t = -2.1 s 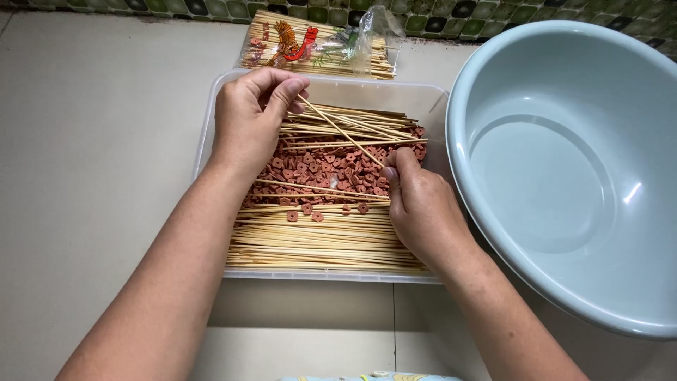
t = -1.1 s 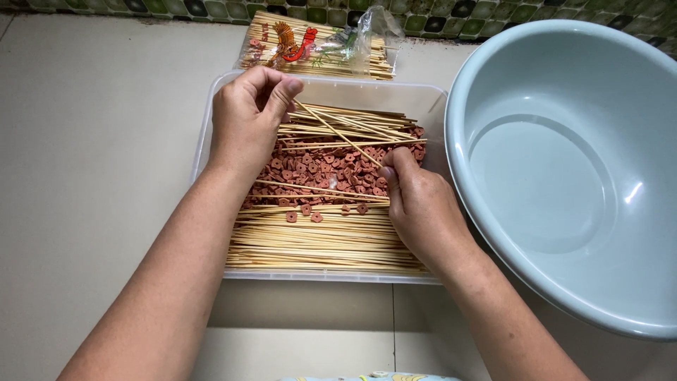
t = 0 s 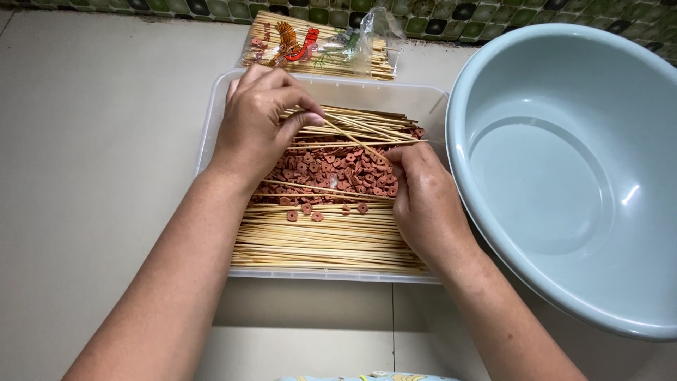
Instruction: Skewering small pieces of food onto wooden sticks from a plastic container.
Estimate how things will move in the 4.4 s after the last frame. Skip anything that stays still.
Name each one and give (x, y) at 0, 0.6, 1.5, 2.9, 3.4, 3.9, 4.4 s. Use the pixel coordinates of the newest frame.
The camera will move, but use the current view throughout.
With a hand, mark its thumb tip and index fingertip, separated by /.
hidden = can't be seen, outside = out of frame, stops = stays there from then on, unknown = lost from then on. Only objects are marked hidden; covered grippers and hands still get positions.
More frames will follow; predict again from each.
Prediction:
wooden skewer: (351, 139) (343, 106) hidden hidden hidden hidden hidden
left hand: (321, 118)/(314, 117) (292, 97)/(289, 100) (346, 160)/(341, 163) (337, 191)/(347, 180) (345, 182)/(352, 168) (353, 182)/(368, 160) (338, 183)/(358, 180)
right hand: (399, 171)/(390, 162) (384, 181)/(383, 141) (356, 239)/(358, 242) (361, 234)/(358, 236) (363, 230)/(355, 231) (371, 212)/(363, 212) (374, 205)/(367, 206)

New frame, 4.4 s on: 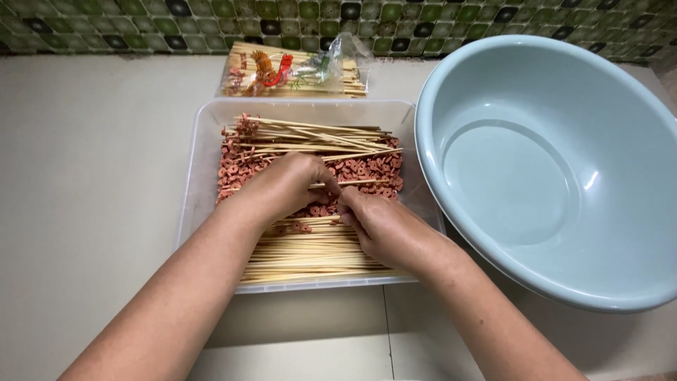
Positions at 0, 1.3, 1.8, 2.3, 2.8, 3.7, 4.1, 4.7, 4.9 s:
wooden skewer: hidden (323, 194) (322, 163) (324, 152) stops
left hand: (320, 200)/(339, 195) (321, 140)/(327, 138) (271, 117)/(280, 110) (276, 118)/(286, 112) (275, 118)/(280, 104) (276, 118)/(280, 115) (281, 124)/(285, 122) (291, 137)/(281, 120) (289, 137)/(282, 120)
right hand: (353, 218)/(347, 219) (361, 204)/(351, 202) (361, 198)/(360, 194) (369, 189)/(364, 185) (363, 188)/(359, 185) stops

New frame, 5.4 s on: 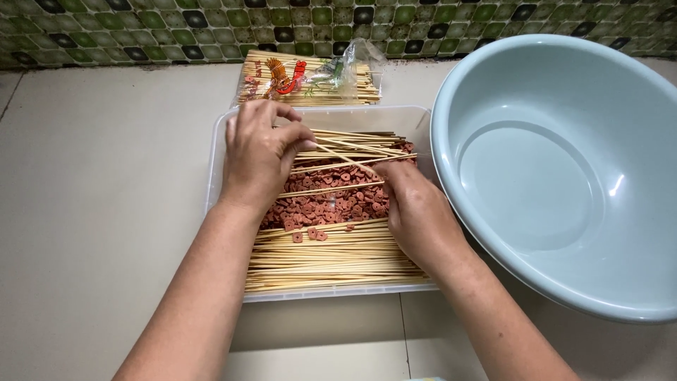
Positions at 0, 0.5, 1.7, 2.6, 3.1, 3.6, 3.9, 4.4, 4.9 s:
wooden skewer: (341, 156) (334, 128) hidden hidden hidden hidden hidden hidden hidden
wooden skewer: hidden hidden hidden hidden hidden hidden hidden (327, 222) (337, 156)
left hand: (308, 141)/(306, 143) (288, 124)/(284, 128) (356, 218)/(356, 214) (355, 225)/(361, 212) (342, 219)/(359, 220) (339, 216)/(348, 222) (345, 214)/(344, 217) (348, 157)/(349, 156) (278, 112)/(280, 115)
right hand: (395, 189)/(375, 173) (382, 198)/(383, 144) (360, 264)/(360, 256) (360, 256)/(362, 255) (361, 254)/(360, 255) (360, 253)/(366, 255) (362, 251)/(365, 256) (369, 230)/(361, 236) (384, 189)/(372, 184)

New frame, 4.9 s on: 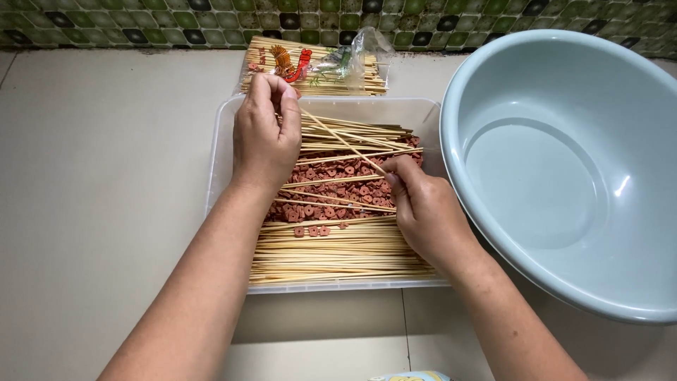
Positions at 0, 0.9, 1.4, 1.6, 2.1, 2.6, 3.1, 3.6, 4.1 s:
left hand: (286, 95)/(288, 98) (295, 98)/(298, 103) (307, 105)/(306, 108) (310, 105)/(308, 107) (318, 115)/(318, 117) (322, 111)/(315, 106) (329, 129)/(326, 129) (306, 121)/(313, 123) (320, 133)/(320, 131)
right hand: (392, 179)/(380, 173) (395, 178)/(382, 171) (396, 179)/(384, 173) (396, 179)/(385, 172) (395, 178)/(384, 171) (401, 188)/(373, 164) (383, 198)/(371, 156) (365, 226)/(366, 222) (365, 222)/(363, 212)

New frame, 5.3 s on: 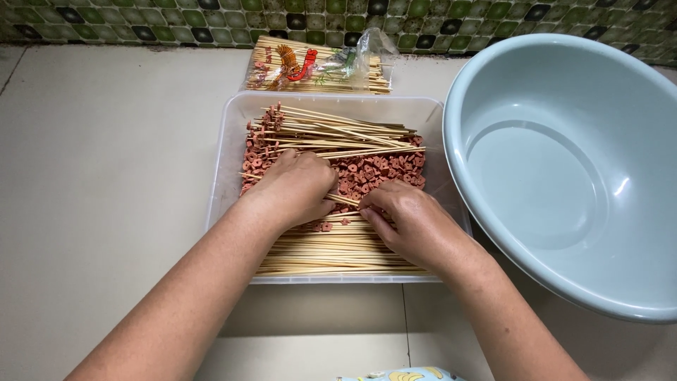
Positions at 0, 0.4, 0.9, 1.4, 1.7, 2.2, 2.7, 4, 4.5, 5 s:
small bunch of wooden skewers: (336, 198) (342, 182) (348, 187) (354, 177) (339, 164) (333, 186) (346, 218) (332, 218) (332, 209) (350, 155)
left hand: (328, 208)/(322, 195) (326, 182)/(317, 184) (328, 168)/(327, 178) (338, 163)/(341, 168) (289, 148)/(296, 149) (315, 199)/(294, 173) (330, 219)/(333, 223) (312, 170)/(311, 170) (309, 168)/(312, 167) (284, 135)/(280, 149)
right hand: (369, 214)/(370, 219) (376, 200)/(368, 201) (377, 193)/(372, 190) (382, 200)/(369, 190) (390, 200)/(380, 200) (369, 201)/(377, 213) (375, 223)/(358, 217) (373, 223)/(358, 220) (378, 219)/(364, 221) (394, 198)/(376, 186)

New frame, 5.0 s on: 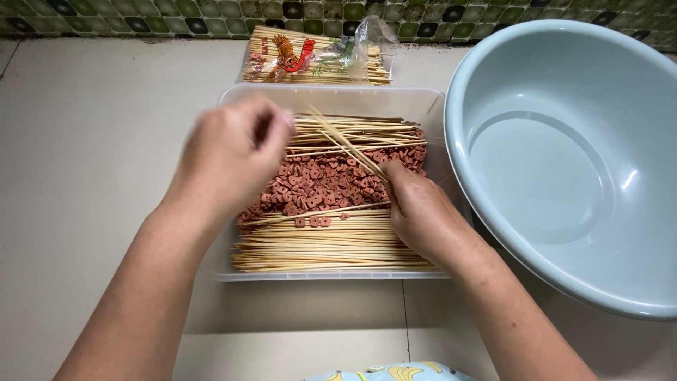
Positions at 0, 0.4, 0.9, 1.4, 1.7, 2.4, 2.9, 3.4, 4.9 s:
small bunch of wooden skewers: (351, 148) (346, 161) (347, 161) (346, 161) (344, 159) (348, 151) (348, 151) (345, 156) (340, 164)
left hand: (283, 127)/(279, 142) (314, 212)/(337, 208) (339, 218)/(345, 214) (326, 217)/(330, 208) (324, 199)/(327, 192) (339, 195)/(332, 195) (334, 228)/(330, 217) (334, 227)/(328, 219) (298, 148)/(310, 145)
right hand: (396, 192)/(378, 179) (386, 195)/(374, 183) (386, 194)/(385, 191) (386, 193)/(386, 195) (385, 193)/(384, 194) (388, 187)/(383, 184) (388, 188)/(383, 185) (384, 188)/(371, 171) (380, 196)/(385, 192)

